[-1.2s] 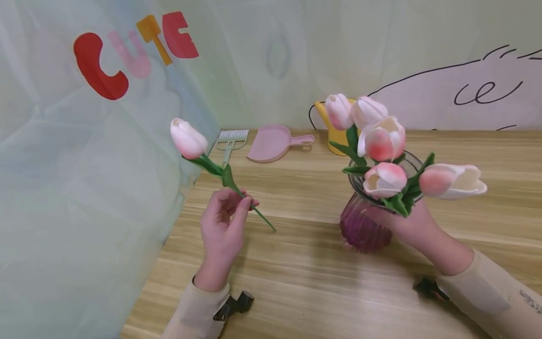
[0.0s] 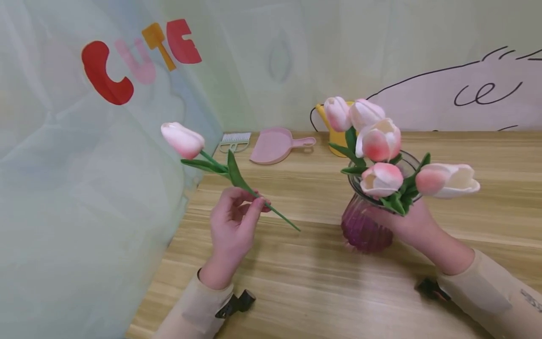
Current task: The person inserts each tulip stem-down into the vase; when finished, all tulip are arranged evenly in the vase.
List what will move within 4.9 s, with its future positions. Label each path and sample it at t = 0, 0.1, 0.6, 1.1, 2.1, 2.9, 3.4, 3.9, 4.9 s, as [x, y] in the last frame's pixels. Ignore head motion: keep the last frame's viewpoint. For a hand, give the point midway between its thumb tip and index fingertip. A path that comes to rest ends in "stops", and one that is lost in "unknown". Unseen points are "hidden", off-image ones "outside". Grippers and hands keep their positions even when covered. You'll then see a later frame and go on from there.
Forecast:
pale pink tulip with green stem and leaves: [218, 167] [217, 164] [207, 156] [195, 153] [185, 144] [154, 144] [142, 148] [120, 152] [150, 151]
left hand: [249, 197] [250, 196] [244, 187] [240, 183] [239, 179] [228, 171] [226, 167] [208, 165] [237, 159]

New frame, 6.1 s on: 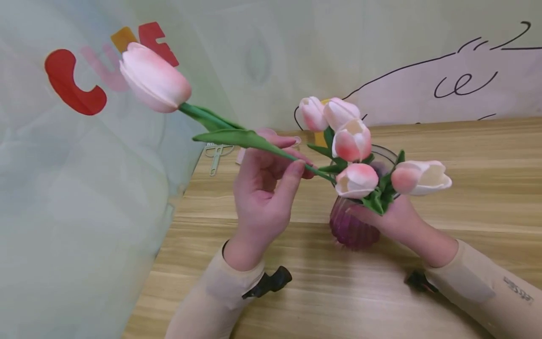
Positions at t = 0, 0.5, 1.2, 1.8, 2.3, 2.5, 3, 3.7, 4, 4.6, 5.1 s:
pale pink tulip with green stem and leaves: [222, 128] [253, 129] [257, 149] [274, 142] [278, 136] [293, 141] [297, 144] [308, 150] stops
left hand: [288, 151] [306, 158] [308, 159] [306, 158] [302, 159] [310, 166] [311, 168] [319, 178] [321, 182] [321, 176] [316, 172]

